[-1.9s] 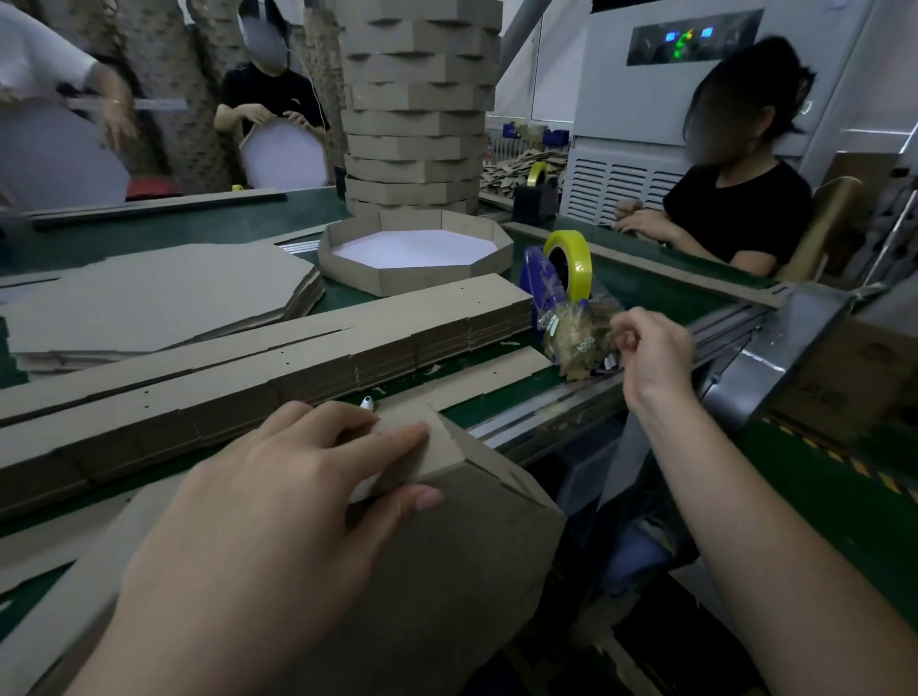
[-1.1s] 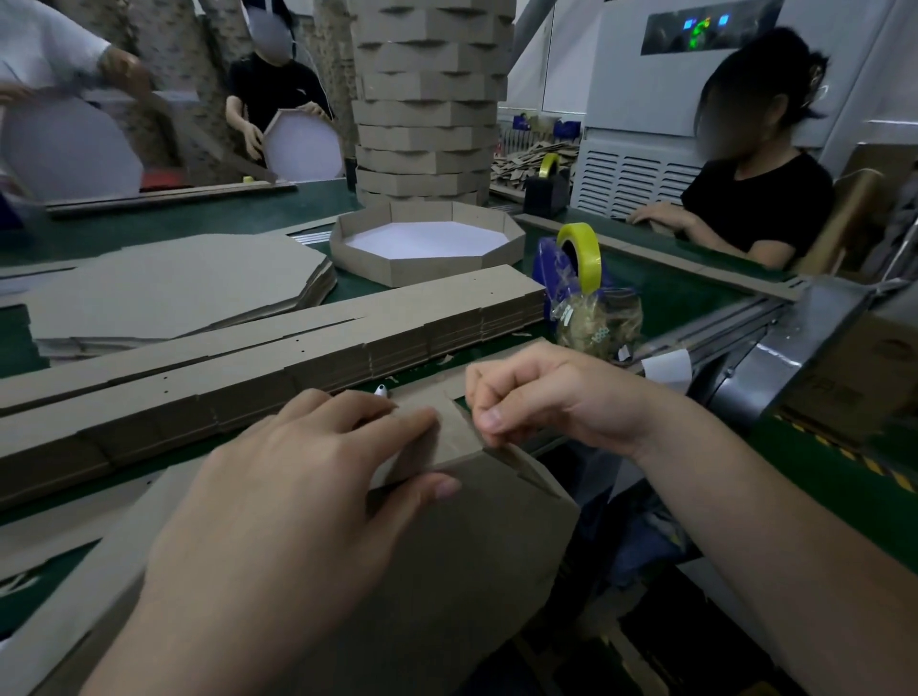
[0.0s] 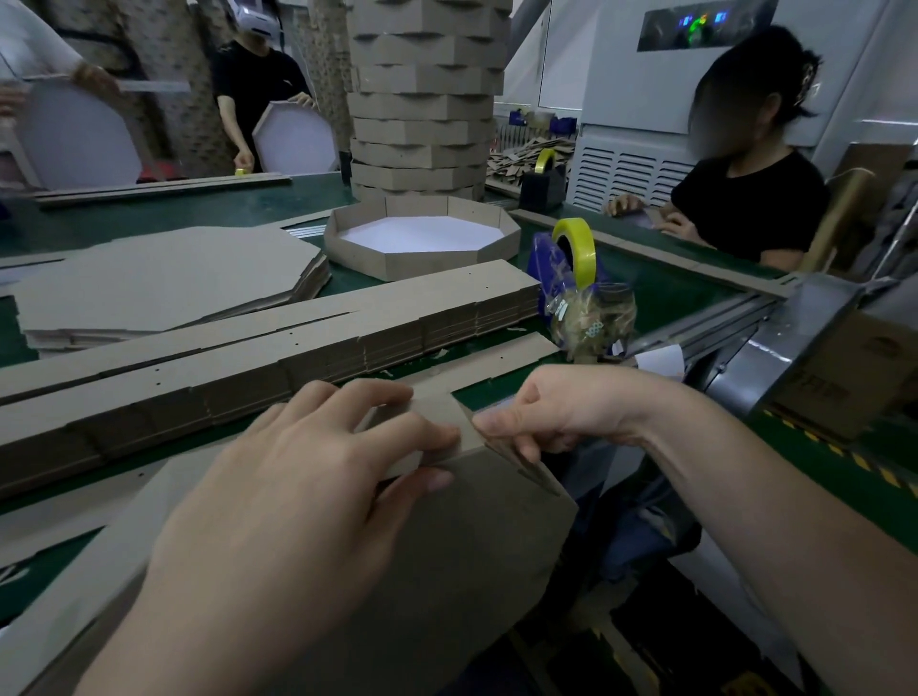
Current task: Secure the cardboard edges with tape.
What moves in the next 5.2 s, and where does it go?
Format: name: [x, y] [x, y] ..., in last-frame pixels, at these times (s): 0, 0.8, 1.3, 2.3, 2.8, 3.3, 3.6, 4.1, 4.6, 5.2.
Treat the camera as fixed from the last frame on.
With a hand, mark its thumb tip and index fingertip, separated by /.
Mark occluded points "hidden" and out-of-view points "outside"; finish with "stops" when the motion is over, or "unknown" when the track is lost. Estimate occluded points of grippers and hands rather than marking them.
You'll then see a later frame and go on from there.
piece of clear tape: hidden hidden [602, 270] [612, 284] [614, 326] [594, 338] [492, 336] [446, 397] [447, 400] [449, 405]
left hand: [445, 479]/[448, 457] [449, 466]/[435, 466] [460, 466]/[444, 459] [454, 440]/[440, 455] [453, 453]/[435, 458] [452, 466]/[427, 455] [461, 467]/[425, 452] [457, 471]/[408, 449] [445, 476]/[440, 430] [441, 464]/[426, 437]
right hand: [461, 438]/[530, 463] [593, 270]/[601, 285] [606, 271]/[602, 272] [619, 282]/[624, 289] [617, 318]/[612, 325] [603, 334]/[611, 341] [510, 334]/[515, 345] [470, 389]/[479, 392] [473, 396]/[486, 403] [454, 406]/[489, 419]

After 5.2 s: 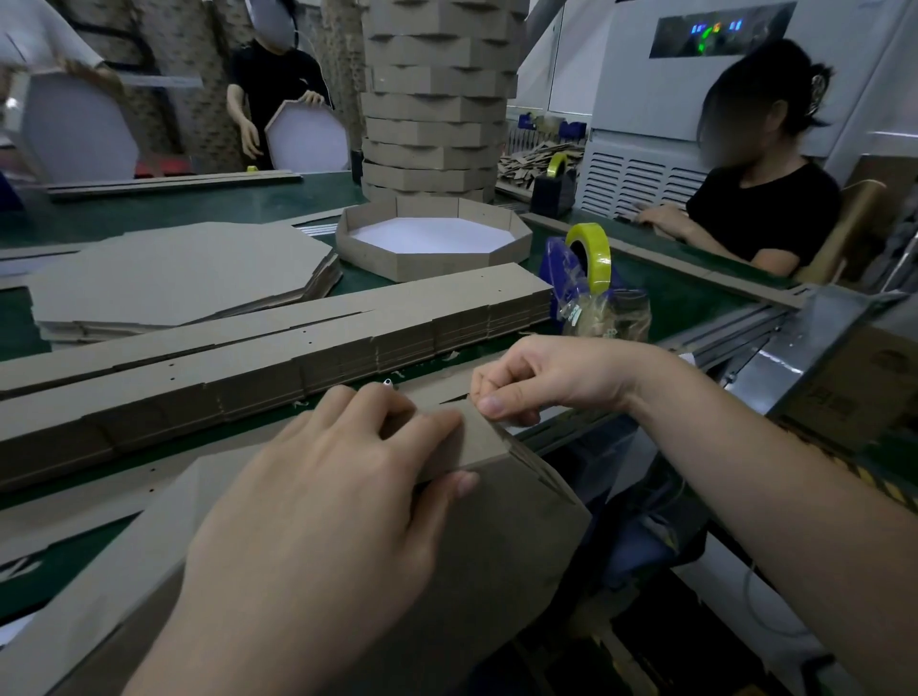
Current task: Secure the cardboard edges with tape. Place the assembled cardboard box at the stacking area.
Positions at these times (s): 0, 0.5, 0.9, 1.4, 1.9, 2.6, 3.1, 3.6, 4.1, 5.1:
octagonal cardboard tray: [359, 560] [353, 566] [325, 629] hidden outside [428, 155] [423, 210] stops
left hand: [463, 471]/[444, 442] [448, 468]/[429, 438] [449, 561]/[449, 465] unknown
right hand: [472, 411]/[506, 426] [472, 421]/[419, 388] [468, 507]/[442, 399] unknown

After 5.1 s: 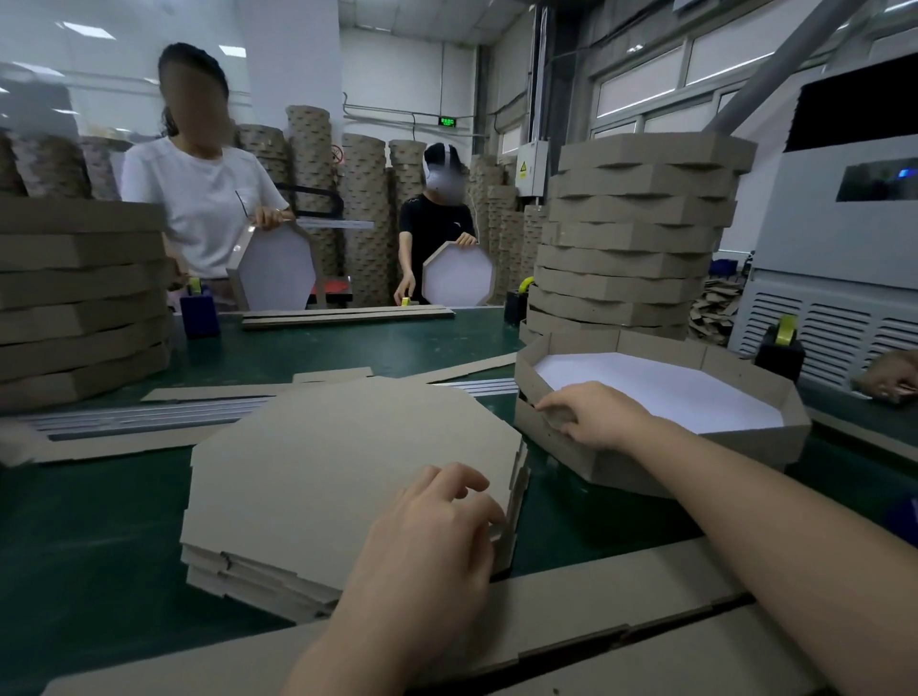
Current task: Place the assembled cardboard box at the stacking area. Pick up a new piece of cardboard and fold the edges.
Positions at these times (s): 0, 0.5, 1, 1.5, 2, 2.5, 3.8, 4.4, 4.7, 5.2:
octagonal cardboard tray: [660, 400] [659, 401] [699, 416] stops
flat octagonal cardboard panel: [354, 466] [354, 466] [340, 463] [325, 472] hidden hidden hidden hidden hidden hidden
left hand: [490, 507]/[510, 505] [487, 506]/[503, 504] [406, 474]/[420, 458] [220, 544]/[241, 595] unknown
right hand: [561, 422]/[534, 403] [572, 432]/[544, 418] [431, 552]/[417, 521] [438, 502]/[406, 479] unknown

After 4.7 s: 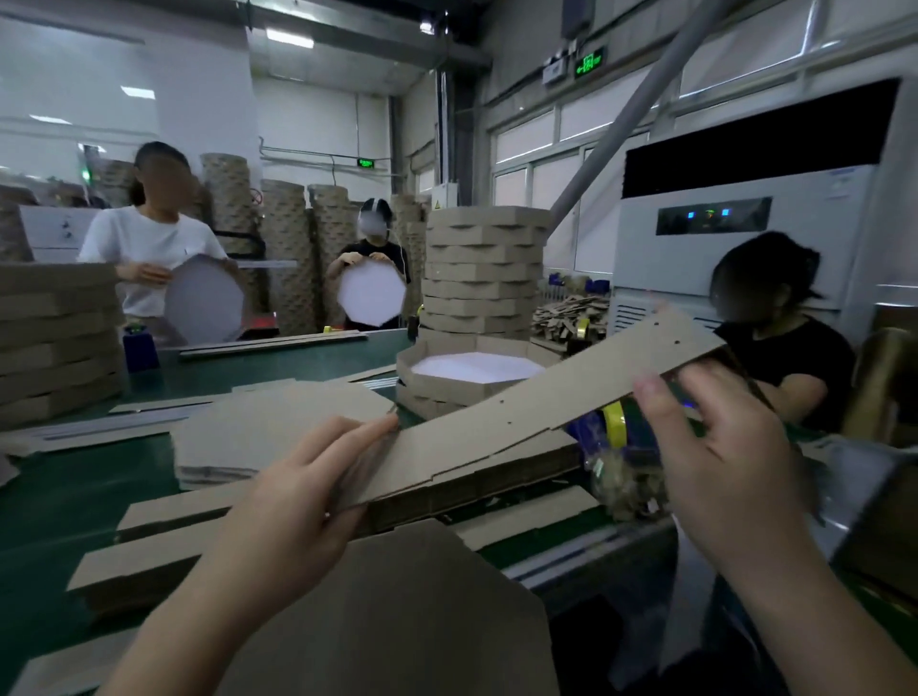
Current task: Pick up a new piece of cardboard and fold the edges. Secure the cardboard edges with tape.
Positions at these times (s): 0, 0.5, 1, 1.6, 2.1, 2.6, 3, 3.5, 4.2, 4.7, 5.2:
flat octagonal cardboard panel: [394, 631] [394, 631] [394, 631] [403, 645] [414, 660] [405, 659] [397, 665] [400, 667] [407, 682] [416, 678] [425, 663]
long creased cardboard strip: [509, 413] [470, 480] [457, 478] [431, 499] [427, 527] [415, 538] [417, 542] [439, 544] [461, 539] [467, 539] [472, 538]
left hand: [355, 507]/[400, 419] [386, 520]/[410, 475] [399, 517]/[416, 473] [376, 559]/[334, 510] [400, 604]/[350, 454] [410, 612]/[344, 446] [406, 599]/[407, 523] [438, 545]/[461, 519] [446, 564]/[465, 535] stops
right hand: [647, 375]/[625, 386] [609, 506]/[589, 526] [562, 526]/[555, 576] [470, 508]/[462, 484] [479, 540]/[463, 493] [467, 546]/[448, 500] [458, 563]/[435, 510] [463, 569]/[441, 509] [631, 414]/[622, 422] [627, 437]/[640, 457] [631, 441]/[637, 443]

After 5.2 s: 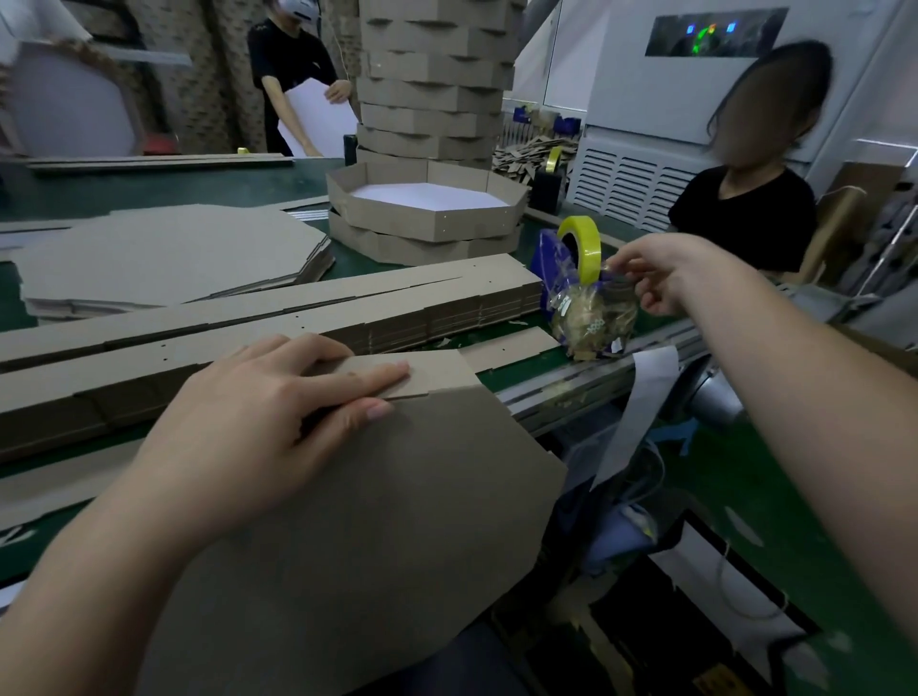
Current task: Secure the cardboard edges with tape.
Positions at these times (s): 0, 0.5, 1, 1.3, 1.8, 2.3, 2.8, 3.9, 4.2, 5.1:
flat octagonal cardboard panel: [337, 535] [343, 527] [342, 528] [345, 526] [352, 519] [355, 521] [341, 552] [329, 562] [332, 561] [355, 546]
piece of clear tape: hidden hidden [605, 258] [616, 250] [613, 296] [596, 335] [393, 401] [400, 409] [420, 412] hidden
left hand: [379, 400]/[411, 368] [382, 400]/[411, 372] [385, 401]/[411, 375] [386, 399]/[412, 374] [391, 397]/[416, 373] [393, 400]/[417, 370] [383, 406]/[388, 396] [379, 415]/[416, 395] [436, 384]/[393, 402] [360, 492]/[397, 391]
right hand: [604, 275]/[612, 277] [612, 280]/[618, 283] [610, 267]/[612, 271] [623, 264]/[620, 259] [624, 299]/[625, 303] [598, 332]/[599, 337] [404, 405]/[391, 419] [402, 425]/[385, 445] [418, 436]/[390, 459] [471, 367]/[445, 363]

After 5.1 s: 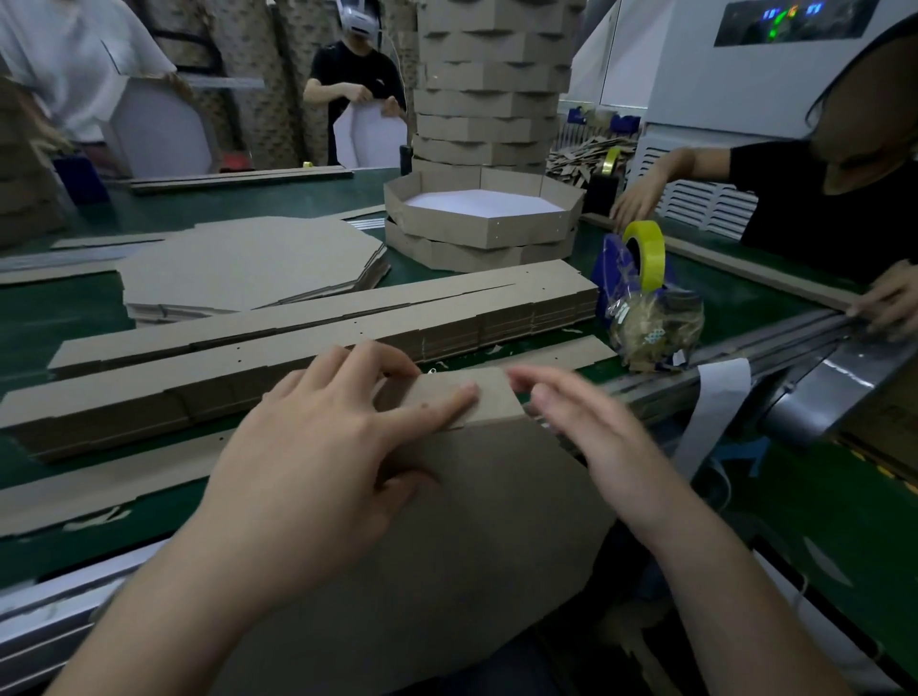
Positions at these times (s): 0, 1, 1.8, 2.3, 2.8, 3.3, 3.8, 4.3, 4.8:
flat octagonal cardboard panel: [409, 552] [427, 581] [415, 571] [428, 542] [409, 532] [419, 527] [422, 533] [406, 552] [406, 557]
long creased cardboard strip: [459, 397] [458, 439] [466, 439] [492, 430] [487, 420] [497, 417] stops
piece of clear tape: hidden hidden hidden hidden hidden [682, 285] [664, 338] [497, 438] [499, 440]
left hand: [414, 500]/[451, 402] [393, 495]/[427, 405] [460, 472]/[494, 438] [479, 458]/[506, 440] [473, 447]/[506, 431] [476, 444]/[506, 424] [485, 448]/[495, 433] [470, 462]/[491, 440] [468, 462]/[482, 437]
right hand: [526, 381]/[499, 375] [522, 435]/[514, 424] [507, 423]/[494, 429] [522, 401]/[489, 395] [677, 278]/[676, 296] [694, 288]/[697, 287] [672, 336]/[675, 341] [496, 457]/[489, 454] [505, 456]/[481, 479]

